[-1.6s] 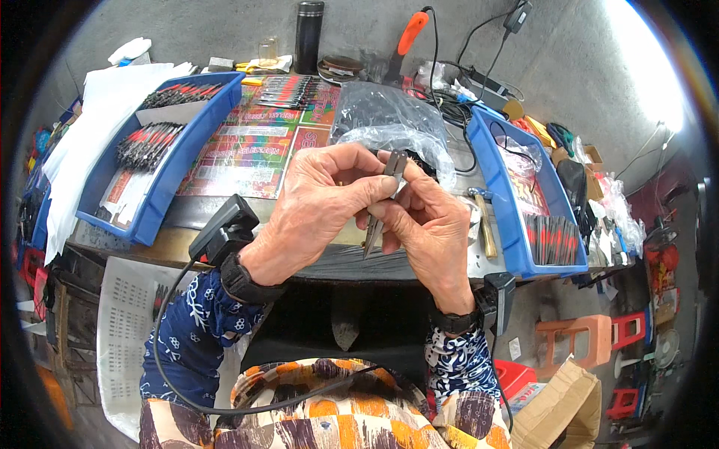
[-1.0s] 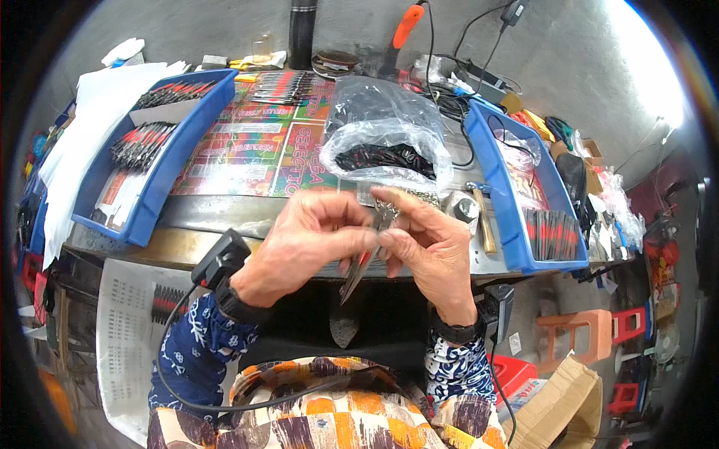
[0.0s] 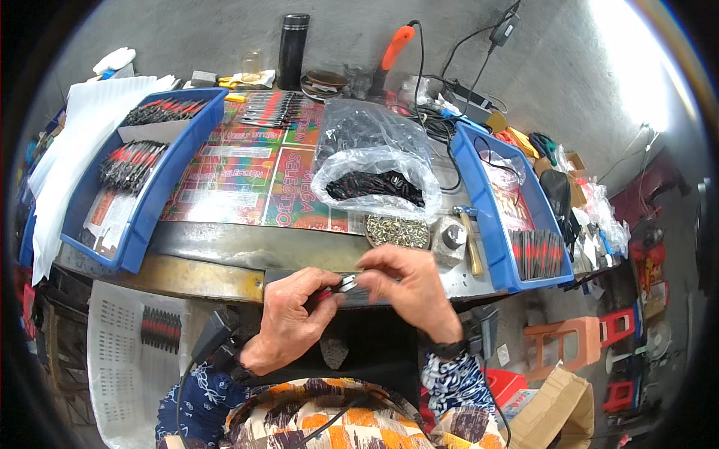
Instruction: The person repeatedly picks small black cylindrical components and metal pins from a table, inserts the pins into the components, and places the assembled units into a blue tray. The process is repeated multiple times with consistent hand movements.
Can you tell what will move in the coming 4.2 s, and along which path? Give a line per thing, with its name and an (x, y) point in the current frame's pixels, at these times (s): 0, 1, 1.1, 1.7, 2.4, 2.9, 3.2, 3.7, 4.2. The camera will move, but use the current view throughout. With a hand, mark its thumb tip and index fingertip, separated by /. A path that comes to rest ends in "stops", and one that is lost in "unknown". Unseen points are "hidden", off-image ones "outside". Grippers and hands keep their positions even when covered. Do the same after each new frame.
pair of red and grey compass legs: (331, 291) (299, 285) (299, 286) (312, 314) (334, 333) (335, 344) (329, 350) (320, 358) (318, 362)
black plastic compass head: hidden hidden hidden (385, 251) (369, 317) (356, 338) (350, 344) (341, 352) (339, 357)
left hand: (339, 295)/(336, 281) (308, 289)/(306, 276) (307, 290)/(305, 276) (320, 318)/(320, 303) (338, 338)/(340, 323) (335, 350)/(340, 335) (331, 354)/(334, 340) (327, 359)/(327, 346) (325, 363)/(326, 350)
right hand: (362, 274)/(360, 264) (385, 181)/(386, 177) (385, 180)/(386, 177) (382, 258)/(378, 240) (367, 324)/(365, 305) (358, 342)/(350, 328) (350, 349)/(343, 335) (341, 357)/(337, 342) (340, 361)/(336, 348)

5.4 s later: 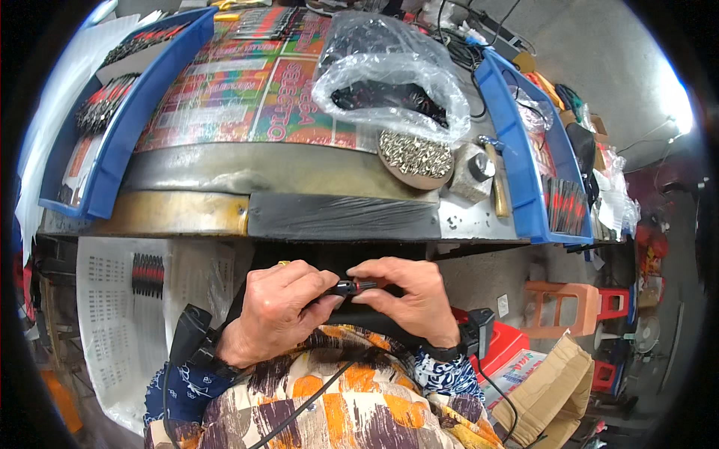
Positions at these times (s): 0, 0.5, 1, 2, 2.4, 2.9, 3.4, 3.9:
pair of red and grey compass legs: (327, 292) (301, 260) (302, 260) (312, 274) (323, 283) hidden hidden hidden
black plastic compass head: (349, 287) (331, 250) (332, 250) (341, 264) (347, 274) stops
left hand: (329, 296)/(331, 281) (315, 262)/(314, 244) (316, 263)/(315, 246) (323, 276)/(322, 258) (333, 289)/(332, 270) stops
right hand: (358, 292)/(355, 267) (412, 193)/(424, 171) (407, 187)/(420, 177) (413, 194)/(417, 188) (358, 270)/(365, 260) (361, 271)/(363, 267) (358, 273)/(363, 265) (356, 276)/(358, 265)

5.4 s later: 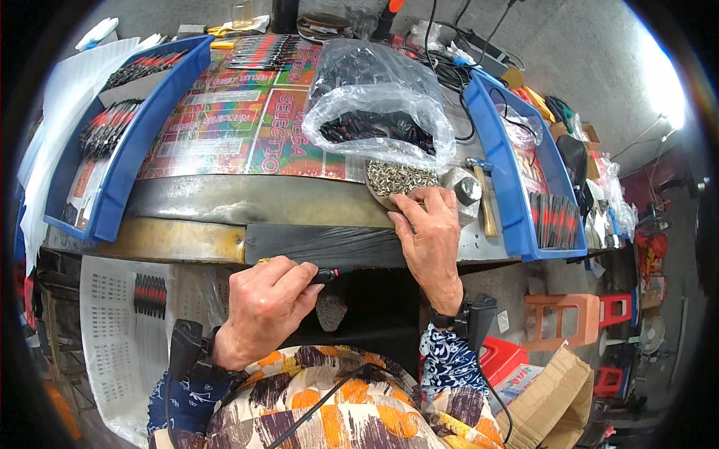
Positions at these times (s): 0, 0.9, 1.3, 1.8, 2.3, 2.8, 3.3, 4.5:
pair of red and grey compass legs: hidden (315, 299) (317, 304) hidden hidden hidden hidden (253, 74)
black plastic compass head: (326, 275) (336, 291) (336, 297) (333, 295) (337, 285) (338, 293) (331, 231) (267, 73)
left hand: (313, 287)/(312, 273) (322, 303)/(322, 285) (328, 308)/(324, 293) (323, 307)/(322, 293) (321, 299)/(320, 284) (323, 302)/(327, 288) (308, 245)/(303, 232) (249, 78)/(257, 69)
right hand: (397, 216)/(399, 196) (350, 292)/(353, 281) (348, 298)/(352, 288) (348, 304)/(348, 288) (356, 289)/(355, 263) (344, 284)/(336, 287) (378, 253)/(377, 230) (384, 246)/(390, 235)

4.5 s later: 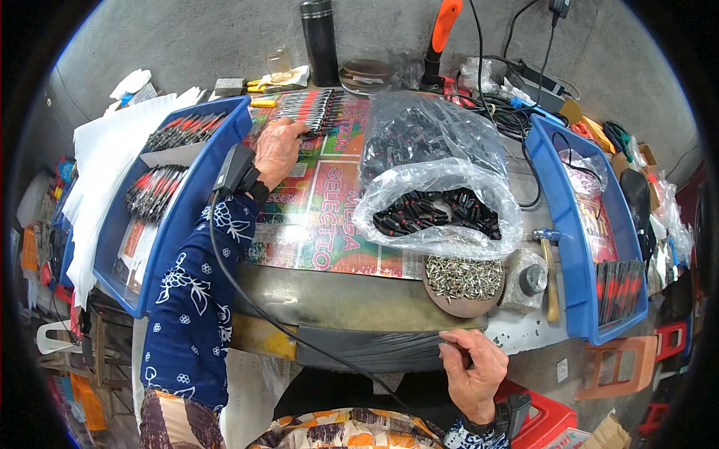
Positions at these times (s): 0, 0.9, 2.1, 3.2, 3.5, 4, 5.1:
red and grey compass leg: hidden hidden hidden (157, 150) (206, 207) (338, 383) (373, 413)
red and grey compass leg: hidden hidden hidden hidden (617, 273) (456, 382) (384, 411)
left hand: (296, 140)/(303, 129) (263, 115)/(264, 111) (176, 166)/(173, 170) (154, 153)/(155, 144) (200, 226)/(202, 209) (341, 381)/(347, 366) (377, 409)/(382, 400)
right hand: (439, 343)/(446, 334) (449, 335)/(453, 328) (565, 296)/(569, 293) (602, 272)/(608, 265) (614, 271)/(621, 266) (458, 371)/(458, 354) (374, 417)/(375, 376)

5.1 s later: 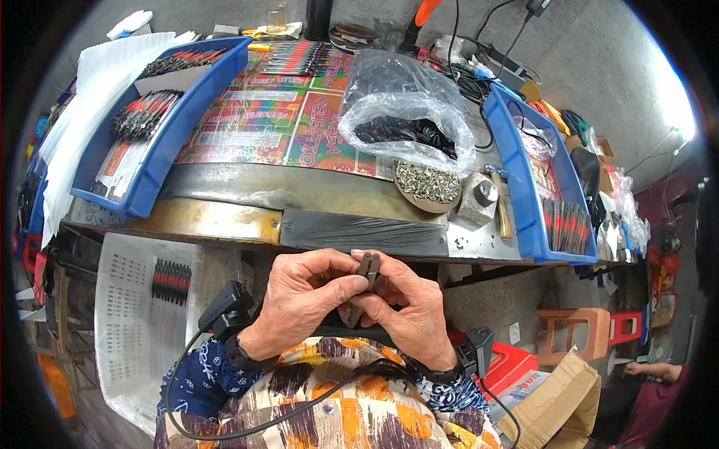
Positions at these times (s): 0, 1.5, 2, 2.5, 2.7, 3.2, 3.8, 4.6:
red and grey compass leg: (357, 287) (402, 170) (394, 176) (367, 275) (376, 245) (345, 236) (327, 228) (335, 260)
red and grey compass leg: (366, 290) (411, 173) (401, 178) (372, 278) (381, 249) (344, 241) (326, 232) (335, 265)
left hand: (361, 280)/(365, 274) (414, 151)/(416, 147) (402, 161)/(403, 157) (379, 268)/(382, 254) (386, 258)/(384, 235) (357, 243)/(355, 224) (335, 236)/(335, 219) (345, 270)/(346, 251)
right hand: (356, 298)/(358, 249) (391, 180)/(396, 122) (385, 187)/(390, 136) (393, 255)/(385, 237) (390, 243)/(388, 224) (430, 169)/(433, 163) (435, 140)/(441, 141) (408, 247)/(414, 226)

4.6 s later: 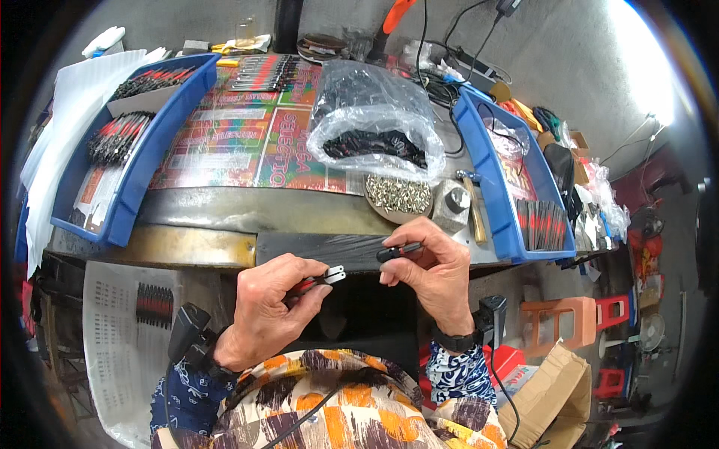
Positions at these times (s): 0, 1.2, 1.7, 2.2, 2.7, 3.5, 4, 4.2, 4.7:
red and grey compass leg: (311, 281) (327, 309) (321, 316) (318, 329) (325, 329) (326, 324) (330, 310) (318, 296) (304, 283)
red and grey compass leg: (311, 285) (327, 313) (320, 322) (319, 332) hidden hidden (330, 313) (318, 299) (304, 287)
black plastic compass head: (393, 253) (355, 300) (347, 314) (340, 323) (339, 326) (343, 321) (352, 305) (343, 287) (328, 275)
left hand: (321, 289)/(321, 271) (332, 315)/(336, 299) (330, 325)/(329, 309) (328, 334)/(325, 318) (324, 334)/(326, 322) (330, 330)/(330, 316) (334, 314)/(335, 299) (326, 298)/(327, 284) (316, 284)/(314, 270)
right hand: (382, 262)/(386, 242) (359, 304)/(350, 288) (348, 318)/(342, 303) (341, 327)/(339, 311) (339, 330)/(337, 317) (345, 325)/(341, 310) (358, 307)/(353, 290) (397, 253)/(397, 237) (403, 229)/(409, 210)

